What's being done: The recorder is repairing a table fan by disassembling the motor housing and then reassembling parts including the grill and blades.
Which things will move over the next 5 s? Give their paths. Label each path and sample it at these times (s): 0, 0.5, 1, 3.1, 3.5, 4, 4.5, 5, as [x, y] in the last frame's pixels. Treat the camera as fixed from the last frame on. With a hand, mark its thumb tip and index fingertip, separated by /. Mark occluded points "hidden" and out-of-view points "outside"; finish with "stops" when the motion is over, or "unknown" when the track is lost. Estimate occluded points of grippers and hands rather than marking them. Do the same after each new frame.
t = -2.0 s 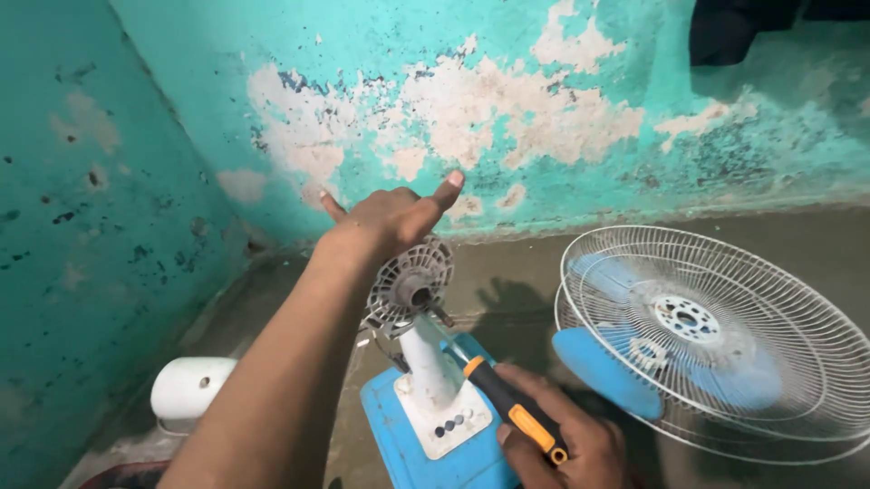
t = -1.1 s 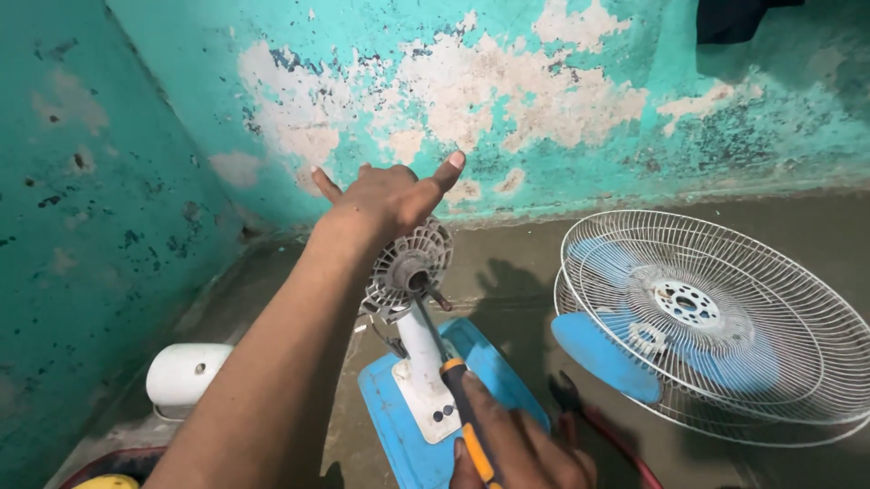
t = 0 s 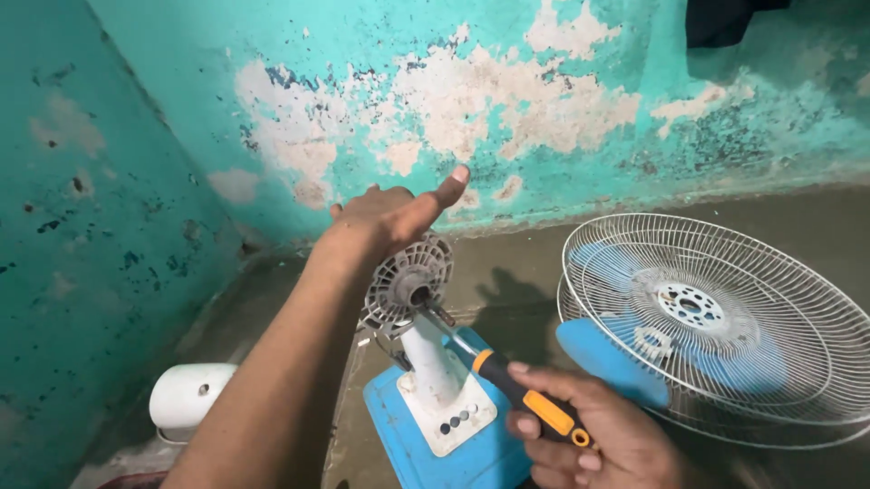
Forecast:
black and orange screwdriver: [500, 375] [486, 375] [478, 356] [505, 377] [506, 381] [519, 451] [443, 468] [443, 468]
left hand: [464, 176]/[417, 233] [467, 173]/[428, 216] [463, 171]/[419, 225] [473, 173]/[438, 196] [463, 167]/[432, 187] [417, 163]/[388, 196] [364, 150]/[370, 215] [347, 147]/[361, 216]
right hand: [511, 398]/[496, 393] [499, 382]/[519, 334] [504, 377]/[518, 333] [537, 378]/[521, 377] [522, 373]/[514, 379] outside/[525, 454] [461, 419]/[484, 336] [437, 328]/[420, 278]

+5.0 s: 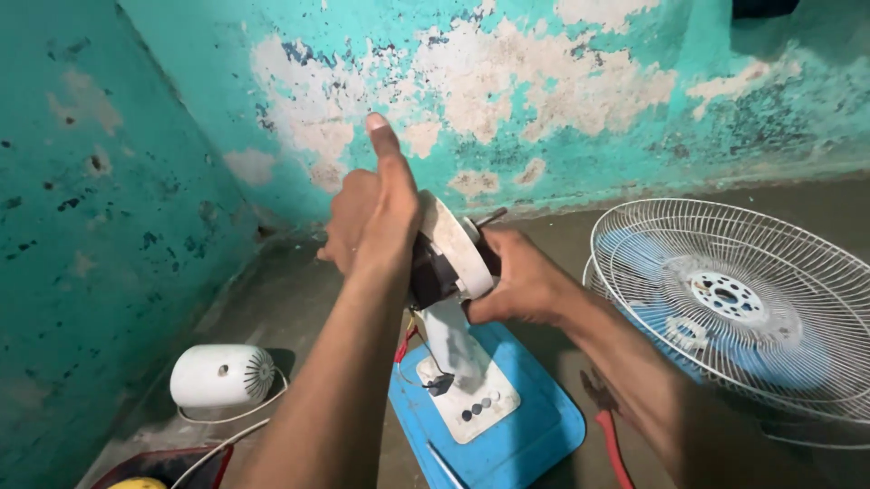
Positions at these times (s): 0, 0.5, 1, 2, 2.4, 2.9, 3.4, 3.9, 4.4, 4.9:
white table fan motor head: [443, 253] [436, 232] [426, 224] [422, 214] [422, 210] [421, 220] [422, 220] [409, 219] stops
left hand: [377, 118]/[388, 194] [368, 95]/[367, 160] [373, 92]/[368, 144] [353, 95]/[357, 153] [331, 70]/[354, 140] [396, 134]/[356, 192] [388, 146]/[368, 183] [369, 136]/[409, 180] [390, 153]/[405, 179] [386, 140]/[411, 188]
right hand: [466, 309]/[449, 257] [475, 280]/[442, 246] [470, 277]/[448, 247] [453, 269]/[438, 248] [451, 270]/[437, 248] [459, 270]/[455, 260] [435, 260]/[439, 225] [439, 277]/[464, 221] [440, 284]/[454, 218] [432, 273]/[455, 224]

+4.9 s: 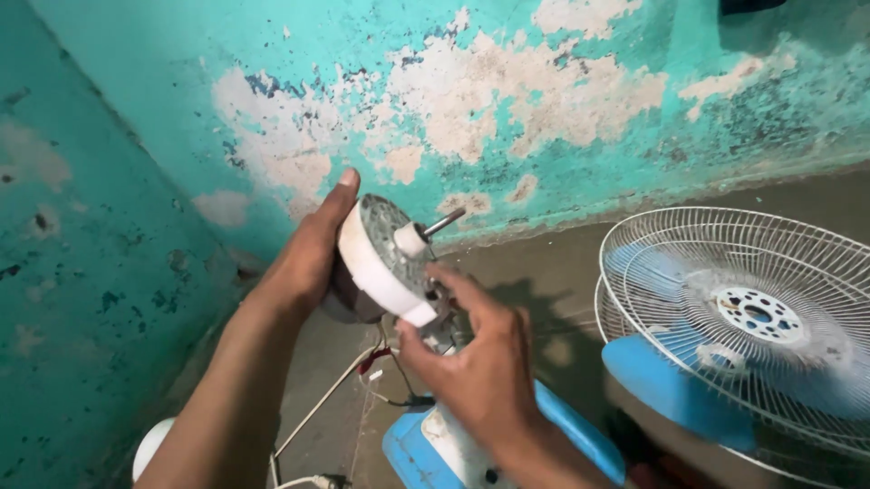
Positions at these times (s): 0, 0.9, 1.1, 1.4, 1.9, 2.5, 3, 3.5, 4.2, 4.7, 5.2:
black and orange screwdriver: hidden hidden hidden hidden hidden [531, 267] [449, 253] [450, 244] [503, 288] [488, 276] [466, 299]
white table fan motor head: [383, 262] [381, 264] [378, 254] [385, 262] [391, 259] [387, 256] [382, 250] [386, 243] [390, 243] stops
left hand: [347, 180]/[381, 226] [308, 182]/[374, 235] [299, 185]/[359, 224] [341, 156]/[348, 219] [385, 184]/[358, 209] [376, 181]/[384, 200] [378, 189]/[378, 198] [396, 200]/[374, 209] [399, 203]/[366, 197] stops
right hand: [404, 325]/[427, 268] [428, 366]/[430, 279] [446, 418]/[447, 319] unknown

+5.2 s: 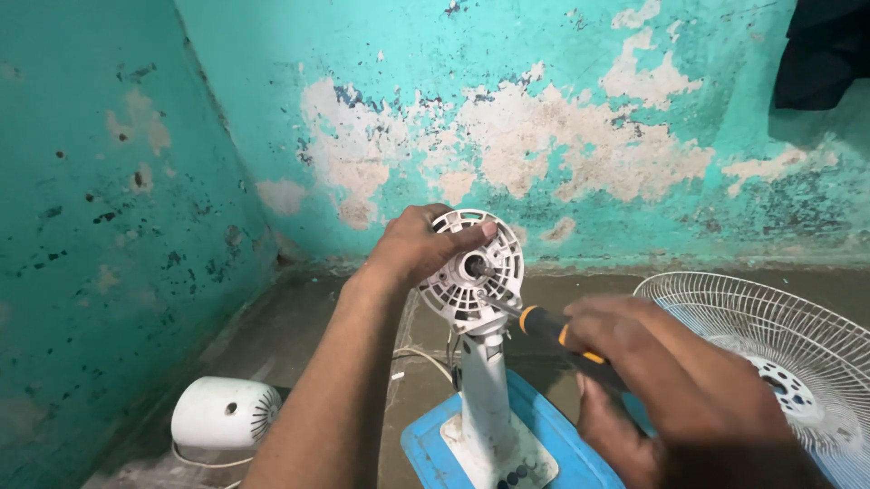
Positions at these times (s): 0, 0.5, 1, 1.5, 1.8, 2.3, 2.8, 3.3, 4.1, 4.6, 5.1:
black and orange screwdriver: [557, 334] [593, 293] [557, 321] [577, 310] [575, 318] [585, 309] [576, 321] [573, 317] [582, 309] [594, 271] [566, 282]
right hand: [589, 392]/[578, 334] [610, 314]/[628, 265] [568, 367]/[586, 312] [600, 344]/[636, 291] [590, 367]/[609, 309] [597, 352]/[623, 294] [600, 355]/[640, 271] [593, 365]/[642, 319] [614, 328]/[611, 331] [627, 293]/[573, 260] [614, 300]/[574, 263]

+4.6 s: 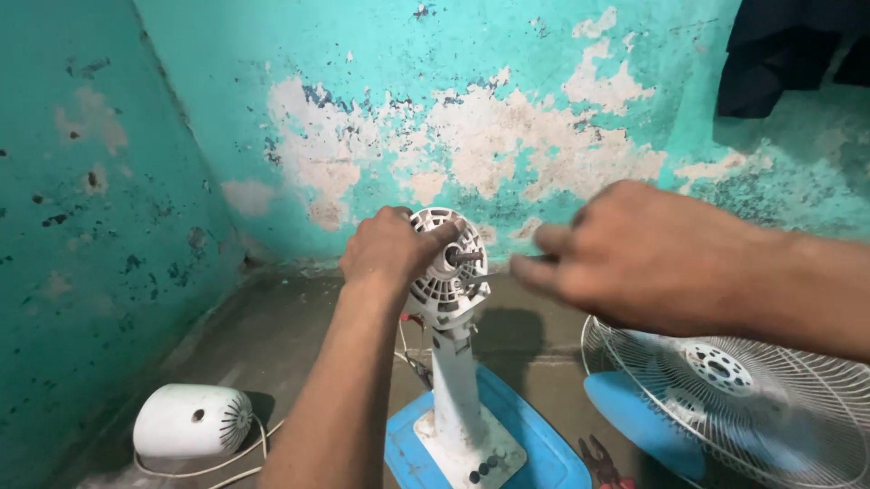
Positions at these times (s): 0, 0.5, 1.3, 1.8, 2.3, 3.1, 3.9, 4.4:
black and orange screwdriver: [538, 266] [512, 277] [535, 284] [534, 272] [516, 285] [530, 284] [519, 280] [511, 282]
right hand: [567, 286]/[520, 256] [556, 292]/[519, 258] [551, 298]/[541, 271] [572, 292]/[534, 251] [562, 297]/[496, 277] [548, 310]/[521, 261] [549, 307]/[522, 268] [546, 301]/[506, 258]

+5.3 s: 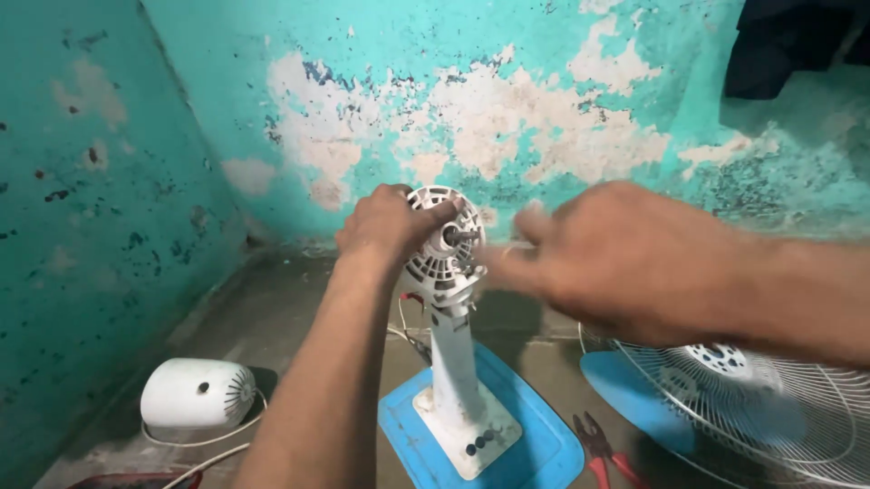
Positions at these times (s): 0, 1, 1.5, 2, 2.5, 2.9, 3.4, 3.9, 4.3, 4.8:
black and orange screwdriver: [498, 255] [541, 267] [530, 267] [506, 270] [522, 286] [517, 275] [527, 276] [535, 272] [537, 281] [556, 279]
left hand: [458, 211]/[408, 211] [457, 211]/[412, 205] [458, 210]/[412, 212] [456, 213]/[402, 205] [461, 214]/[407, 214] [455, 221]/[413, 228] [461, 214]/[417, 223] [452, 217]/[409, 223] [457, 224]/[408, 217] [461, 220]/[408, 210]
right hand: [549, 287]/[499, 241] [562, 289]/[501, 272] [576, 294]/[520, 284] [563, 293]/[535, 262] [557, 288]/[548, 263] [561, 292]/[556, 265] [555, 299]/[546, 262] [569, 296]/[551, 268] [552, 286]/[543, 256] [548, 290]/[529, 252]

